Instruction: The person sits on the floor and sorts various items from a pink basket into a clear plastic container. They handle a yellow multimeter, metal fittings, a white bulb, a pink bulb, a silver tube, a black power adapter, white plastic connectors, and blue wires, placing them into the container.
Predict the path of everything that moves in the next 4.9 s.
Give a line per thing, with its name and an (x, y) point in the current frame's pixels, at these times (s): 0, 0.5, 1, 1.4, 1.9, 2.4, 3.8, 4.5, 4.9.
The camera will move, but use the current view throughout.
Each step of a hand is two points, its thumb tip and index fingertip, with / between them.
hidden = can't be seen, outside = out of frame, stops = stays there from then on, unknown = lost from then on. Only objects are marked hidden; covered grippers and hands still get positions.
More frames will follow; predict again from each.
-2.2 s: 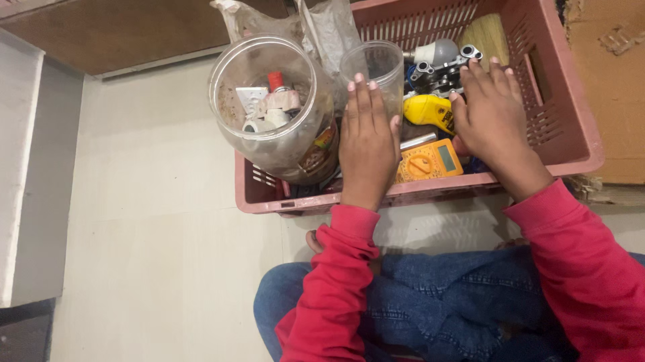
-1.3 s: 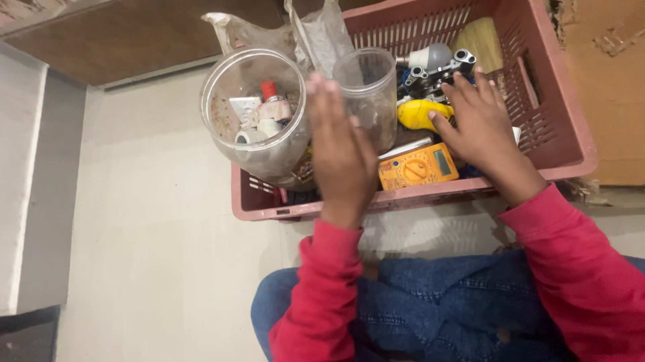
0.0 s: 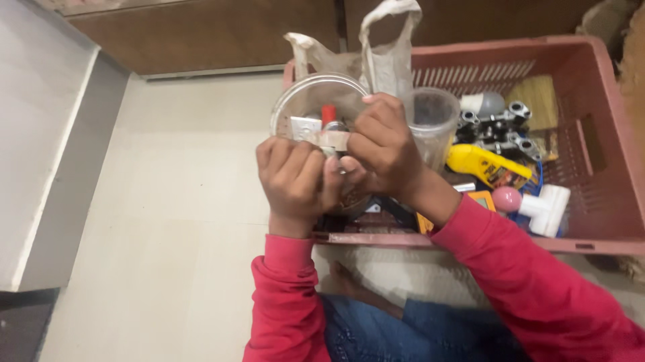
large clear plastic jar of fittings: (324, 139) (333, 137) (331, 154) (332, 159) (216, 291) (233, 357) outside outside outside
left hand: (336, 153)/(323, 165) (340, 154)/(326, 170) (328, 185)/(317, 201) (275, 321)/(272, 319) outside outside outside (363, 281)/(343, 249) (420, 189)/(414, 162)
right hand: (342, 157)/(356, 147) (345, 139)/(357, 150) (351, 160)/(358, 175) outside/(322, 282) outside outside outside (390, 279)/(388, 239) (464, 198)/(474, 165)

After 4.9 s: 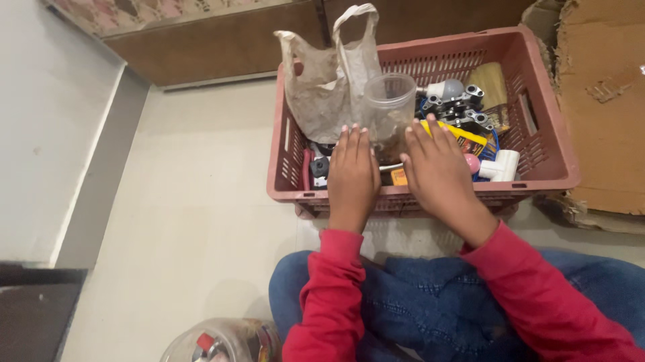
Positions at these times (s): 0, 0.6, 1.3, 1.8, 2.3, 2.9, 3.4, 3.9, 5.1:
small clear plastic container: (388, 116) (388, 116) (388, 116) (397, 113) (395, 110) (394, 95) (341, 114) (225, 251) (235, 309)
left hand: (370, 153)/(364, 131) (372, 120)/(363, 98) (389, 125)/(381, 92) (407, 137)/(389, 126) (408, 132)/(388, 127) (408, 126)/(391, 116) (365, 146)/(338, 136) (245, 275)/(207, 286) (225, 332)/(216, 328)
right hand: (404, 156)/(410, 128) (421, 118)/(430, 94) (423, 120)/(413, 85) (411, 135)/(414, 117) (408, 134)/(417, 112) (416, 125)/(428, 106) (365, 151)/(370, 122) (246, 282)/(243, 254) (250, 329)/(234, 312)

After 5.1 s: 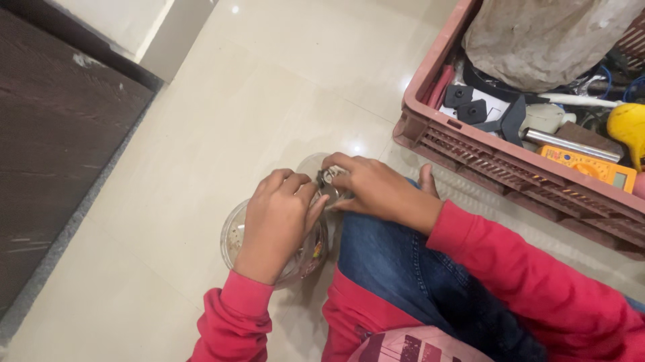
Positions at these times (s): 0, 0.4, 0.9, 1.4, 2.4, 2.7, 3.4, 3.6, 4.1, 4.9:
small clear plastic container: (324, 179) (332, 178) (333, 172) (333, 166) stops
yellow bottle with label: (631, 129) (631, 129) (631, 129) (631, 129) (631, 129) (613, 103) (616, 103) (627, 93) (622, 73) (620, 77)
left hand: (322, 199)/(313, 190) (322, 177)/(316, 155) (333, 173)/(315, 147) (461, 157)/(458, 124) (643, 94)/outside (626, 99)/outside (630, 99)/outside (641, 91)/outside (644, 47)/(643, 33) (634, 53)/(626, 40)
right hand: (337, 207)/(327, 182) (343, 205)/(338, 188) (330, 177)/(319, 147) (454, 161)/(453, 122) outside outside outside outside outside outside

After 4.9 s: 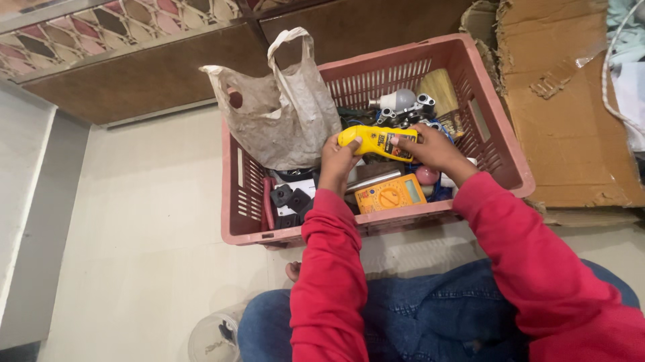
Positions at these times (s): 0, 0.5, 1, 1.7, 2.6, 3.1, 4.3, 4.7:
yellow bottle with label: (379, 142) (375, 136) (274, 211) outside outside hidden outside outside
left hand: (358, 139)/(353, 133) (352, 135)/(351, 131) (240, 231)/(244, 217) outside outside outside/(166, 334) (349, 163)/(343, 142) (348, 163)/(343, 143)
right hand: (394, 144)/(403, 145) (399, 133)/(400, 132) (299, 194)/(294, 192) (180, 340)/(181, 336) (204, 318)/(202, 316) (220, 278)/(213, 277) (434, 154)/(438, 123) (432, 145)/(435, 123)

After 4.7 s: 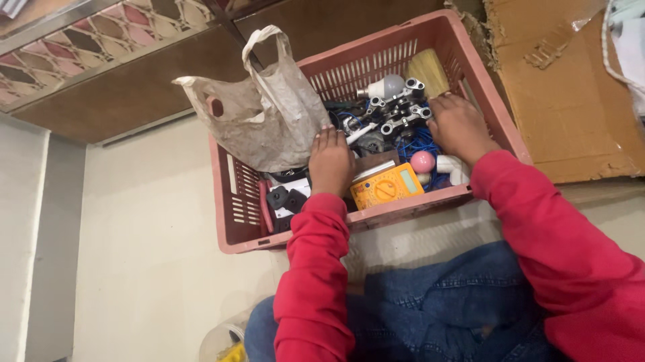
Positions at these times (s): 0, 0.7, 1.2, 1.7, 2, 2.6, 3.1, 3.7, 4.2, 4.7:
metal rocker arm assembly: (399, 108) (399, 108) (400, 112) (380, 128) (369, 121) (373, 126) (373, 131) (337, 146) (190, 311) (190, 327)
left hand: (345, 149)/(338, 129) (346, 133)/(345, 131) (357, 131)/(358, 129) (349, 115)/(375, 137) (361, 127)/(366, 132) (350, 124)/(359, 125) (344, 122)/(365, 121) (290, 141)/(317, 135) (120, 340)/(177, 300) (140, 344)/(184, 328)
right hand: (430, 121)/(431, 98) (425, 128)/(427, 113) (420, 103)/(425, 99) (399, 119)/(401, 110) (389, 132)/(392, 114) (385, 105)/(385, 121) (383, 109)/(385, 125) (343, 122)/(338, 137) (190, 280)/(196, 292) (188, 302)/(199, 304)

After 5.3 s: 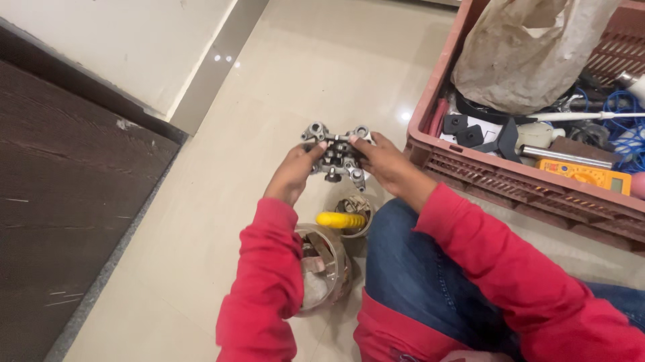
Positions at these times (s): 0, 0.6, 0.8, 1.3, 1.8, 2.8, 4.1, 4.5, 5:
metal rocker arm assembly: (337, 156) (354, 158) (358, 167) (364, 171) (365, 165) stops
white LED bulb: (635, 85) (635, 85) (635, 85) (635, 85) (635, 85) (635, 85) (638, 67) (636, 80) (627, 98)
left hand: (324, 144)/(330, 149) (340, 110)/(316, 120) (334, 120)/(316, 125) (329, 118)/(319, 119) (317, 134)/(301, 111) (638, 111)/outside (634, 101)/(610, 53) (598, 82)/(637, 44) (599, 99)/(615, 81)
right hand: (354, 138)/(353, 139) (368, 141)/(367, 147) (370, 151)/(370, 155) (376, 151)/(375, 145) (365, 147)/(362, 121) outside outside (643, 95)/outside outside

